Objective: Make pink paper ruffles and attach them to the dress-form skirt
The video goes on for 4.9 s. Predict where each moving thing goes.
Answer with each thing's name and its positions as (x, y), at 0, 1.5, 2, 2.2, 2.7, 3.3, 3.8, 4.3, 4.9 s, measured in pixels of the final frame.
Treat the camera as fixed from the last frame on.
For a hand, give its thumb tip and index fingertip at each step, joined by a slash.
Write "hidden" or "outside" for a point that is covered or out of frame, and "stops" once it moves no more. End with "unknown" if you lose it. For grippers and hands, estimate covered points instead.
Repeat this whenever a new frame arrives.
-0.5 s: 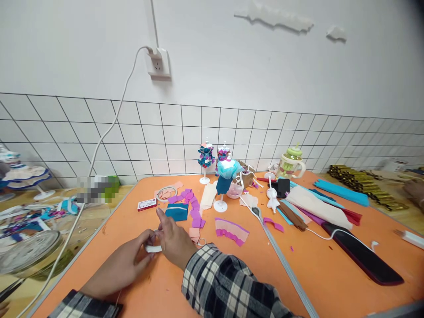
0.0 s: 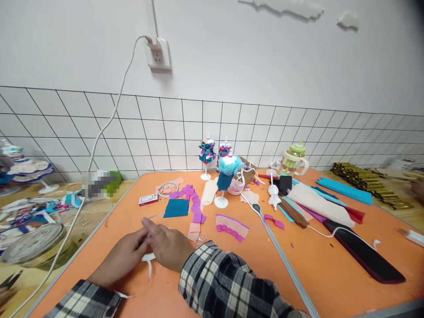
white double-sided tape roll: (148, 254) (138, 217) (132, 224) (129, 227) (133, 222) stops
pink and purple layered paper ruffle: (232, 227) (232, 227) (232, 227) (232, 227) (232, 227) (229, 211) (234, 239) (231, 234) (230, 236)
narrow white tape strip: hidden (188, 202) (172, 197) (188, 193) (253, 196) (261, 198) (244, 199) (245, 202) (240, 207)
left hand: (157, 240)/(152, 247) (135, 220)/(137, 220) unknown
right hand: (146, 242)/(140, 220) (166, 226)/(174, 197) (153, 253)/(172, 196) (177, 237)/(198, 184) (259, 202)/(265, 189) (255, 201)/(262, 184) (242, 207)/(236, 195) (249, 205)/(239, 197) (240, 211)/(234, 204)

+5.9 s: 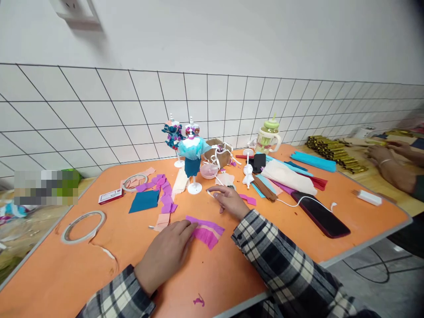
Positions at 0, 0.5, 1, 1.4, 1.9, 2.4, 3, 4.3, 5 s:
narrow white tape strip: (212, 195) (189, 218) (193, 220) (192, 224) (192, 223) (192, 223) (193, 222) (201, 223) (202, 223)
left hand: (187, 235)/(198, 224) (192, 245)/(196, 231) (191, 248)/(194, 230) (191, 249)/(195, 231) (190, 250)/(193, 231) (190, 250)/(193, 233) (189, 249)/(192, 231) (193, 245)/(194, 228) (196, 244)/(201, 225)
right hand: (211, 194)/(205, 192) (190, 219)/(183, 217) (195, 220)/(188, 223) (191, 223)/(184, 223) (190, 223)/(185, 210) (192, 222)/(185, 211) (193, 220)/(187, 214) (214, 223)/(210, 219) (215, 226)/(210, 222)

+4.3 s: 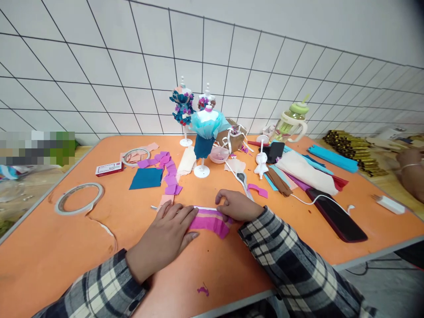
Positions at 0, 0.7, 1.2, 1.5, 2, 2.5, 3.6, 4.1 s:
pink and purple layered paper ruffle: (208, 221) (209, 221) (211, 220) (208, 223) (207, 224) (207, 225) (202, 222) (192, 223)
narrow white tape strip: (206, 208) (207, 209) (213, 208) (208, 211) (207, 213) (209, 213) (196, 203) (184, 210)
left hand: (197, 231)/(198, 213) (201, 231)/(207, 211) (203, 227)/(205, 214) (195, 229)/(202, 214) (191, 232)/(199, 218) (192, 232)/(199, 217) (177, 214)/(179, 191) (181, 210)/(180, 217)
right hand: (220, 210)/(216, 206) (220, 214)/(216, 208) (223, 209)/(222, 208) (224, 212)/(223, 210) (227, 215)/(229, 215) (229, 218)/(236, 217) (193, 210)/(194, 211) (184, 209)/(184, 197)

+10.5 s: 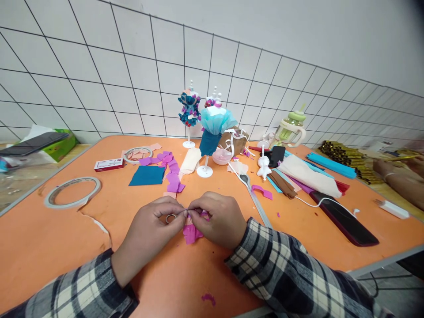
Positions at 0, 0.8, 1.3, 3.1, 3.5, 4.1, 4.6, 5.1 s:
pink and purple layered paper ruffle: (193, 230) (196, 230) (199, 225) (177, 197) (185, 205) (185, 207) (190, 214) (192, 221)
narrow white tape strip: (189, 211) (193, 209) (197, 203) (226, 167) (228, 195) (237, 165) hidden hidden
left hand: (186, 212)/(188, 223) (187, 214)/(192, 220) (188, 211)/(191, 217) (164, 188)/(158, 193) (170, 192)/(168, 191) (168, 196)/(166, 198) (176, 201)/(174, 206) (154, 191)/(166, 183)
right hand: (191, 211)/(187, 213) (191, 212)/(192, 212) (196, 201)/(197, 201) (255, 162)/(259, 170) (230, 176)/(215, 177) (233, 178)/(225, 173) (213, 207)/(206, 208) (206, 220)/(203, 215)

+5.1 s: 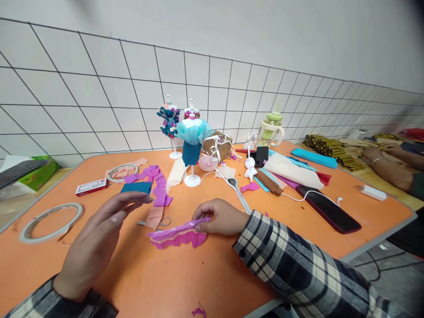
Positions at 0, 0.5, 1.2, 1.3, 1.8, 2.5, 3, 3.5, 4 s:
pink and purple layered paper ruffle: (179, 236) (177, 249) (182, 250) (182, 248) (175, 247) (174, 264) (171, 265) (170, 266) (169, 270)
left hand: (134, 211)/(148, 201) (176, 243)/(177, 246) (173, 244)/(177, 231) (176, 245)/(179, 227) (176, 231)/(176, 236) (175, 236)/(183, 224) (178, 233)/(180, 238) (178, 232)/(181, 236) (179, 234)/(182, 240)
right hand: (193, 232)/(191, 228) (191, 240)/(186, 236) (188, 231)/(190, 231) (189, 231)/(190, 231) (182, 229)/(186, 217) (185, 225)/(186, 227) (181, 227)/(182, 221) (181, 234)/(181, 235) (179, 239)/(181, 236)

